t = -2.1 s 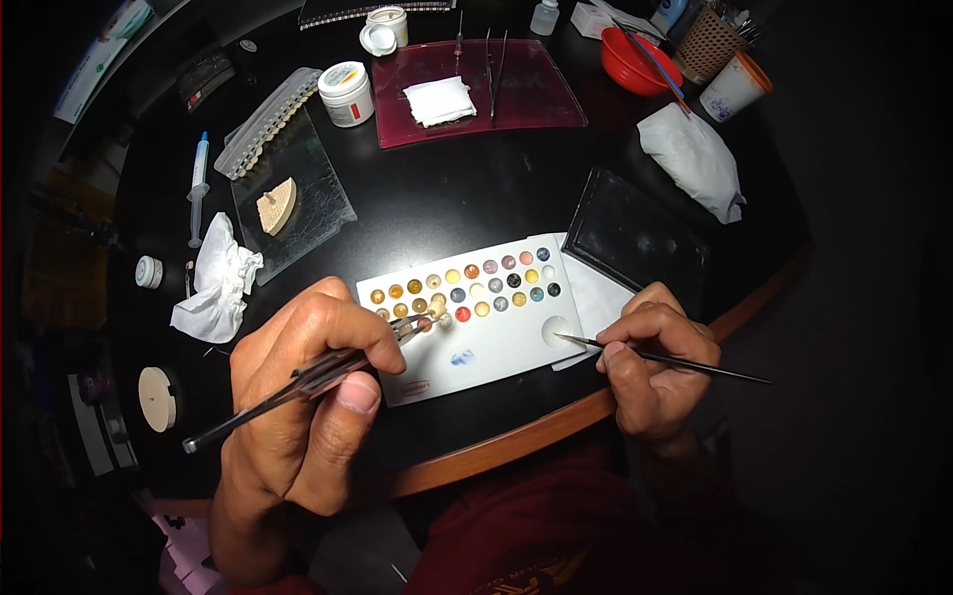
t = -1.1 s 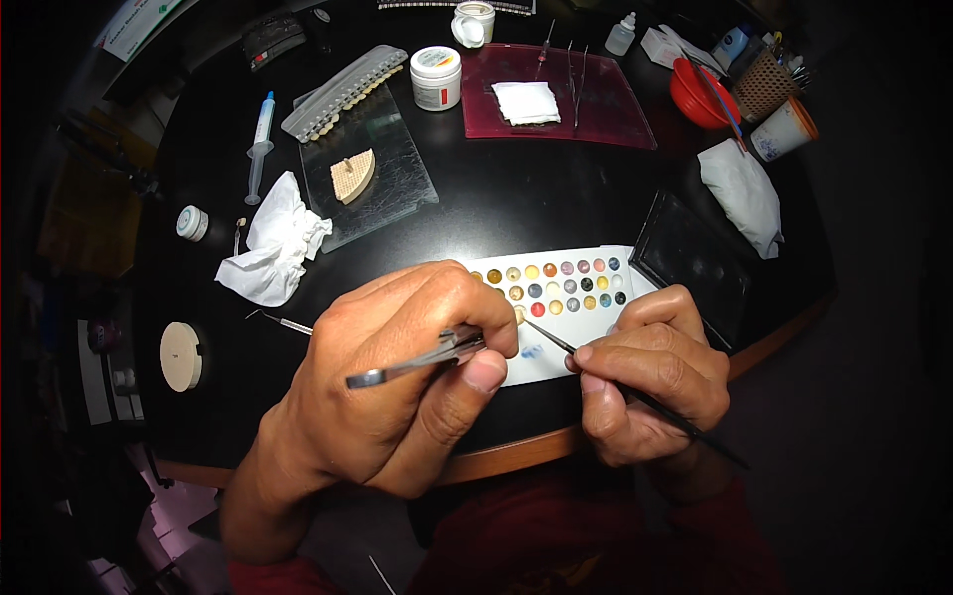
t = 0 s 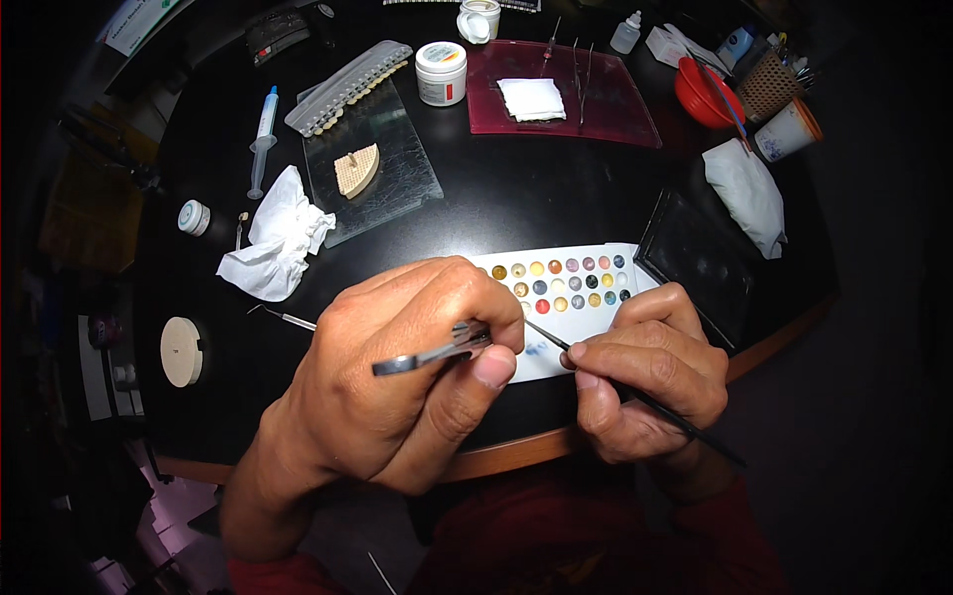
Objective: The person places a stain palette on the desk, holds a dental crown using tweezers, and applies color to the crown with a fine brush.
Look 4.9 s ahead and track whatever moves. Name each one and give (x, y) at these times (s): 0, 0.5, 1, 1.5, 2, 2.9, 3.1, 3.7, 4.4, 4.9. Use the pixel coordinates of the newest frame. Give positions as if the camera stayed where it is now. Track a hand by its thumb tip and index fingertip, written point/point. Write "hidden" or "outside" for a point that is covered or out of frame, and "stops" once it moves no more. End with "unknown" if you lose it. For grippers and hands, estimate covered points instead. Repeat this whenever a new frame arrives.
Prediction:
metal tweezers: (453, 347) (458, 345) (459, 347) (462, 351) (463, 370) (460, 371) (464, 371) (463, 380) (391, 235) (392, 217)
left hand: (518, 358)/(501, 335) (524, 355)/(499, 334) (530, 357)/(500, 335) (532, 361)/(498, 337) (522, 362)/(500, 340) (519, 362)/(497, 342) (512, 356)/(494, 346) (522, 362)/(498, 342) (423, 259)/(460, 288) (389, 198)/(434, 252)

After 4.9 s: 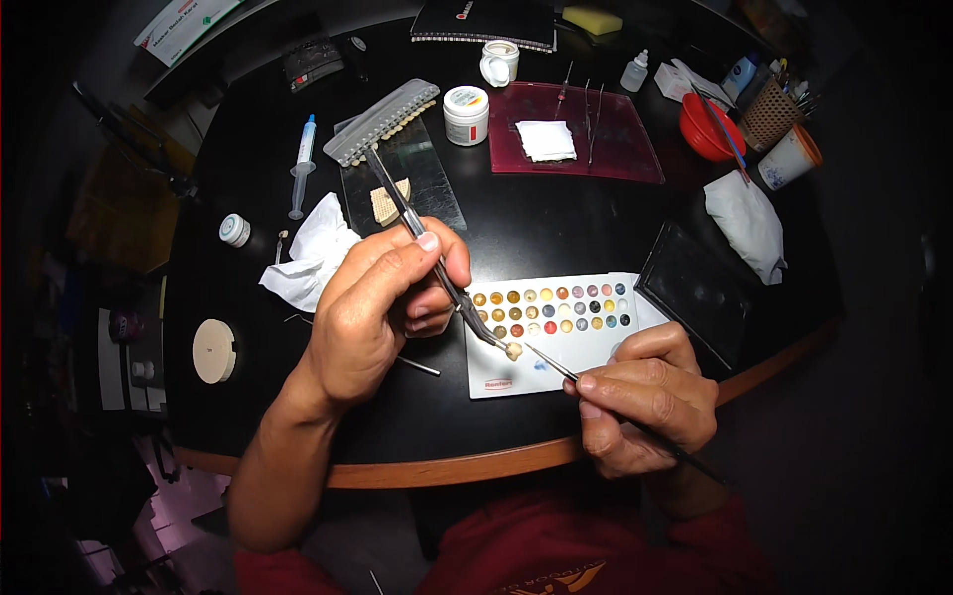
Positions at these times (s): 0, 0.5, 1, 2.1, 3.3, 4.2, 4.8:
fine black-handled brush: (628, 416) (623, 422) (622, 422) (708, 379) (620, 433) stops
small ivory dental crown: (514, 351) (514, 357) (515, 358) hidden (506, 368) stops
left hand: (423, 228)/(459, 274) (436, 237)/(461, 289) (442, 241)/(469, 291) unknown
right hand: (585, 387)/(580, 376) (573, 395)/(567, 386) (579, 398)/(569, 388) (665, 362)/(658, 360) (576, 411)/(567, 399) stops

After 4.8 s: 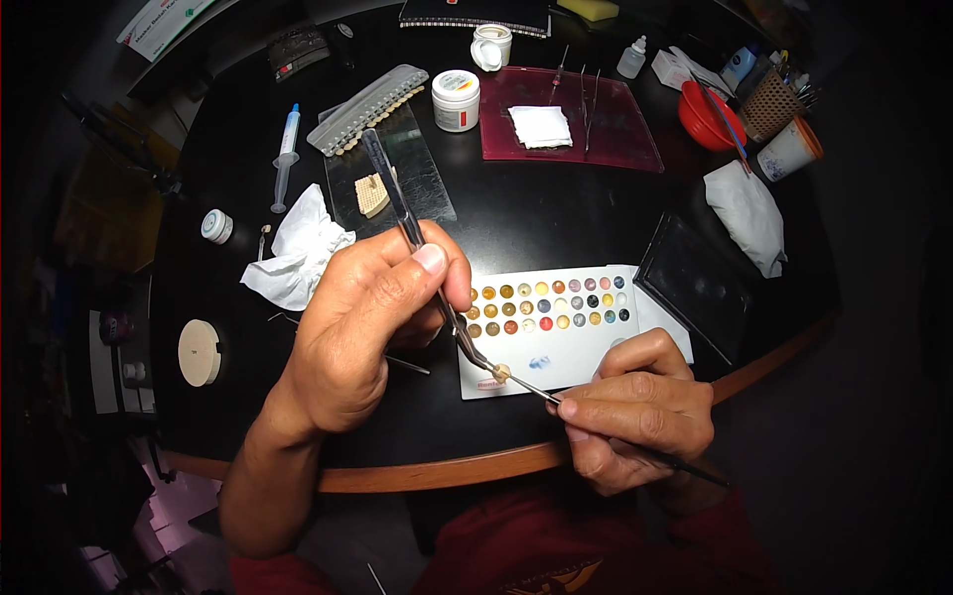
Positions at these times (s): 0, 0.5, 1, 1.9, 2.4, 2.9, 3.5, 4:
fine black-handled brush: (619, 436) (624, 439) (611, 431) (612, 385) (601, 385) (632, 435) (607, 446) (608, 446)
small ivory dental crown: (502, 372) (493, 367) (489, 360) (505, 355) (508, 360) (493, 378) (486, 386) (486, 385)
left hand: (438, 236)/(457, 297) (423, 211)/(448, 283) (424, 211)/(449, 275) (416, 215)/(451, 276) (426, 227)/(463, 286) (437, 212)/(454, 286) (450, 224)/(461, 294) (451, 223)/(463, 296)
right hand: (567, 416)/(561, 405) (569, 424)/(572, 411) (562, 417)/(556, 403) (543, 370)/(552, 331) (535, 369)/(543, 330) (600, 425)/(591, 403) (558, 433)/(550, 422) (563, 429)/(555, 422)

